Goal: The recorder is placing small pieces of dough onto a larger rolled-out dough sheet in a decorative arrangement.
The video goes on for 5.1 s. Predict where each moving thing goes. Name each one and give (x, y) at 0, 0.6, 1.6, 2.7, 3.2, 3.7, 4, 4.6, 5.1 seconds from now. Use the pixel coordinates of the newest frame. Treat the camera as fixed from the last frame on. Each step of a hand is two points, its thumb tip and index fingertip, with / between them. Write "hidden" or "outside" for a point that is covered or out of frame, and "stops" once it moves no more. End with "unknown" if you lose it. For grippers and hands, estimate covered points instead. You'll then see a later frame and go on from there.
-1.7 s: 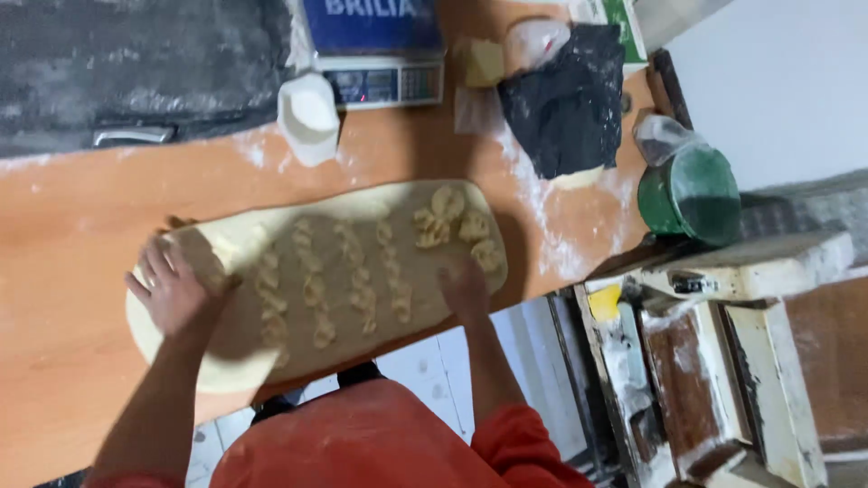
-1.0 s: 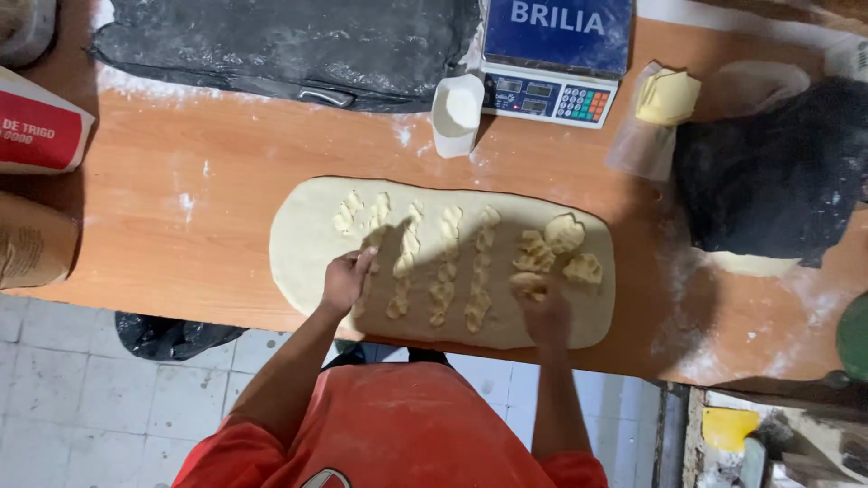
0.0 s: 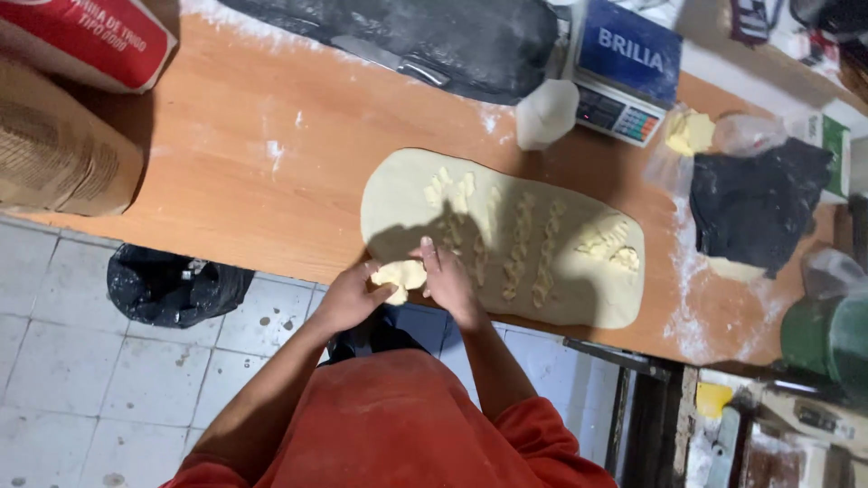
small pale yellow butter lump: (399, 277) (390, 249) (405, 269) (402, 277) (386, 274) (379, 287) (385, 299) (348, 322) (386, 209)
left hand: (394, 288)/(389, 269) (393, 251)/(385, 248) (403, 275)/(389, 259) (401, 281)/(401, 274) (383, 284)/(373, 282) (382, 282)/(367, 283) (384, 297)/(364, 297) (346, 304)/(359, 304) (397, 223)/(387, 214)
right hand: (424, 243)/(414, 258) (461, 181)/(481, 151) (410, 253)/(413, 248) (400, 249)/(415, 263) (407, 260)/(413, 243) (431, 250)/(444, 220) (398, 269)/(392, 281) (449, 137)/(476, 109) (396, 187)/(400, 189)

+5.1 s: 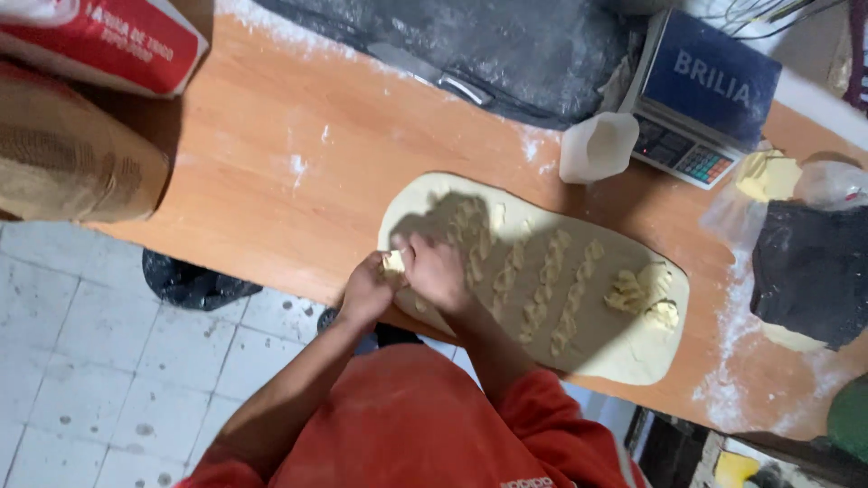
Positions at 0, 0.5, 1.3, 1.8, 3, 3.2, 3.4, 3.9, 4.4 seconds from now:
small pale yellow butter lump: (393, 263) (375, 267) (349, 306) (324, 314) (333, 346) (339, 348) (320, 347) hidden hidden
left hand: (404, 277)/(397, 261) (379, 272)/(374, 265) (350, 312)/(348, 300) (326, 318)/(327, 316) (336, 361)/(319, 325) (349, 367)/(335, 338) (330, 358)/(324, 348) (366, 295)/(358, 282) (395, 284)/(398, 285)
right hand: (408, 240)/(414, 238) (417, 236)/(435, 205) (396, 263)/(413, 225) (420, 259)/(426, 237) (358, 316)/(369, 315) (345, 334)/(352, 325) (440, 294)/(452, 277) (396, 302)/(402, 289) (412, 296)/(422, 280)

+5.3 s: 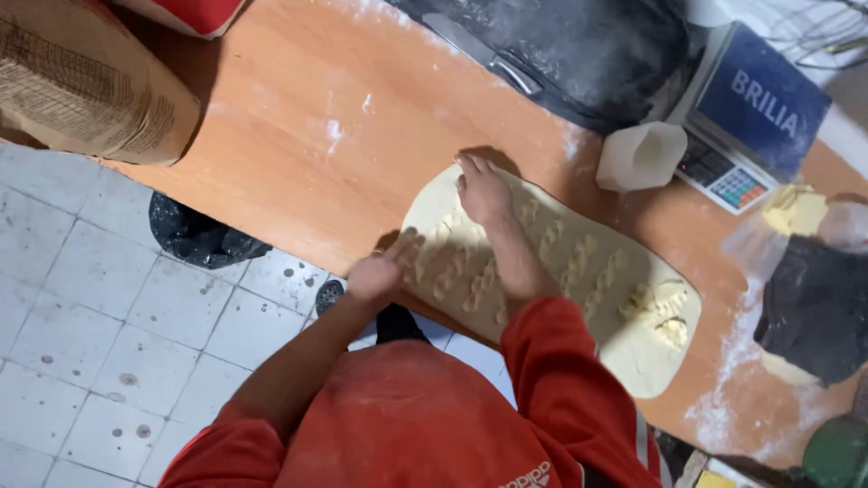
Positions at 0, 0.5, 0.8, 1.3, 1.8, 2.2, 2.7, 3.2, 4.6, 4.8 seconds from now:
small pale yellow butter lump: hidden hidden hidden (413, 261) (370, 299) (376, 277) (377, 292) hidden (374, 312) (370, 334)
large rolled-out dough sheet: (549, 278) (534, 263) (542, 264) (551, 289) stops
left hand: (395, 275)/(415, 247) (407, 269)/(423, 243) (416, 260)/(415, 253) (412, 268)/(416, 260) (377, 301)/(377, 290) (377, 275)/(369, 271) (388, 295)/(386, 286) (390, 299)/(370, 246) (367, 328)/(360, 325) (376, 331)/(365, 342)
right hand: (463, 177)/(467, 157) (470, 162)/(462, 152) (455, 159)/(450, 145) (415, 258)/(422, 258) (485, 193)/(528, 157) (444, 191)/(459, 172) (492, 187)/(526, 153) (382, 283)/(396, 288) (385, 289)/(390, 291) (401, 295)/(405, 300)

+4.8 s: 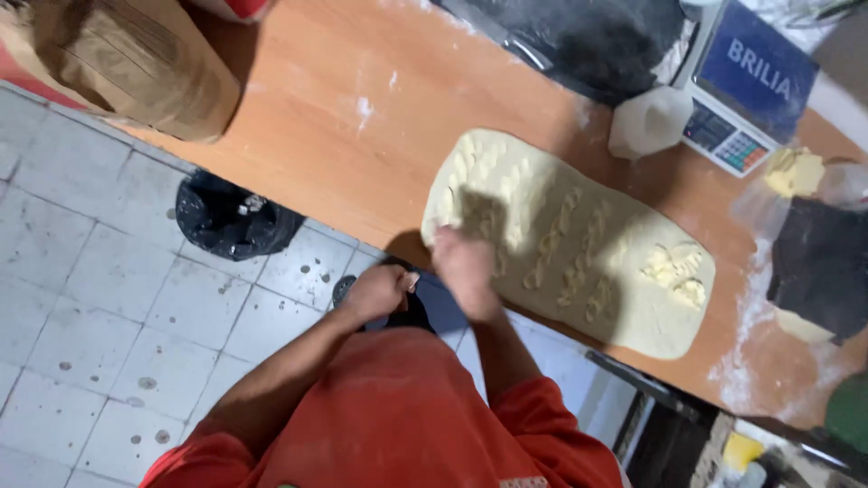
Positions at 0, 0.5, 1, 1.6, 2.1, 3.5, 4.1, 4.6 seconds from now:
small pale yellow butter lump: (688, 291) (688, 291) (688, 291) (688, 291) (688, 291) (594, 294) (534, 291) (558, 294)
left hand: (417, 275)/(406, 290) (406, 286)/(370, 239) (382, 304)/(361, 261) (362, 301)/(344, 270) (491, 278)/(503, 249) (688, 326)/(665, 305) (602, 296)/(583, 289) (631, 295)/(615, 281)
right hand: (440, 233)/(443, 241) (421, 260)/(427, 252) (493, 209)/(508, 192) (440, 232)/(458, 196) (536, 310)/(538, 294) (698, 294)/(688, 312) (669, 221)/(703, 196) (698, 261)/(683, 257)

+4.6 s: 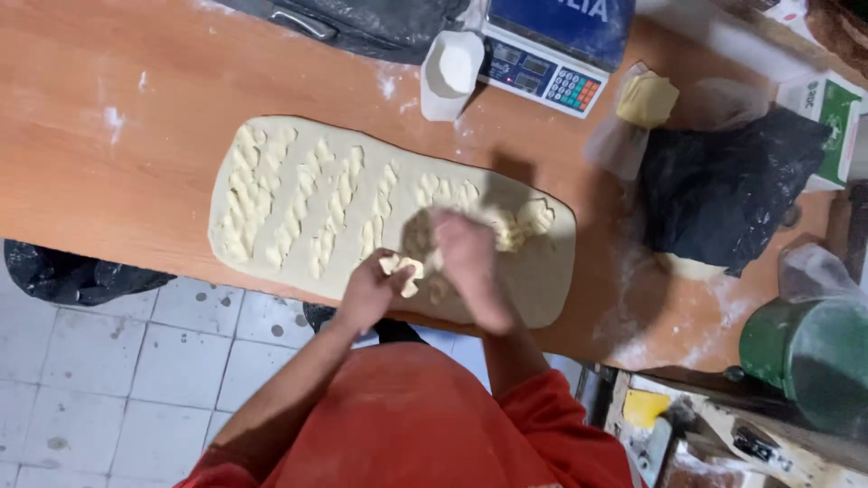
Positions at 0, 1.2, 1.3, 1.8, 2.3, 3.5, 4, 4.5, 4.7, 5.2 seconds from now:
small pale yellow butter lump: (403, 272) (383, 290) (378, 285) (389, 289) (369, 291) (364, 278) (357, 299) (353, 323) (377, 353) (347, 285)
left hand: (410, 266)/(402, 253) (387, 289)/(376, 272) (377, 283)/(377, 277) (390, 300)/(382, 285) (362, 294)/(359, 275) (350, 302)/(351, 309) (344, 325)/(344, 334) (365, 349)/(368, 356) (380, 372)/(373, 378) (339, 299)/(329, 304)
right hand: (439, 219)/(436, 217) (463, 181)/(458, 188) (475, 175)/(502, 151) (383, 266)/(394, 265) (408, 267)/(424, 247) (460, 259)/(459, 250) (370, 293)/(384, 291) (466, 315)/(498, 281) (420, 341)/(439, 297) (379, 228)/(377, 222)

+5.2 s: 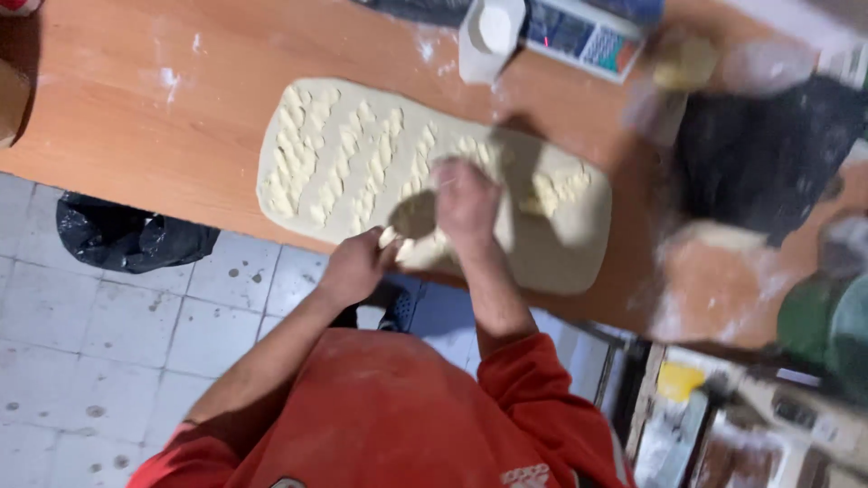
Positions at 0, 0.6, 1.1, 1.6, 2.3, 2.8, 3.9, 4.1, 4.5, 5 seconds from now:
small pale yellow butter lump: (395, 244) (349, 189) (353, 200) (399, 231) (394, 250) (390, 265) hidden hidden hidden hidden
left hand: (400, 244)/(387, 252) (360, 188)/(361, 193) (367, 203)/(366, 201) (400, 248)/(392, 221) (398, 258)/(406, 245) (390, 267)/(382, 282) (382, 286)/(377, 233) (374, 277)/(355, 225) (398, 281)/(386, 241) (473, 261)/(466, 250)
right hand: (444, 170)/(441, 166) (374, 165)/(374, 149) (416, 159)/(431, 131) (425, 174)/(422, 173) (393, 235)/(401, 232) (418, 236)/(432, 213) (384, 270)/(386, 290) (500, 236)/(474, 244) (426, 253)/(433, 236) (553, 216)/(569, 177)

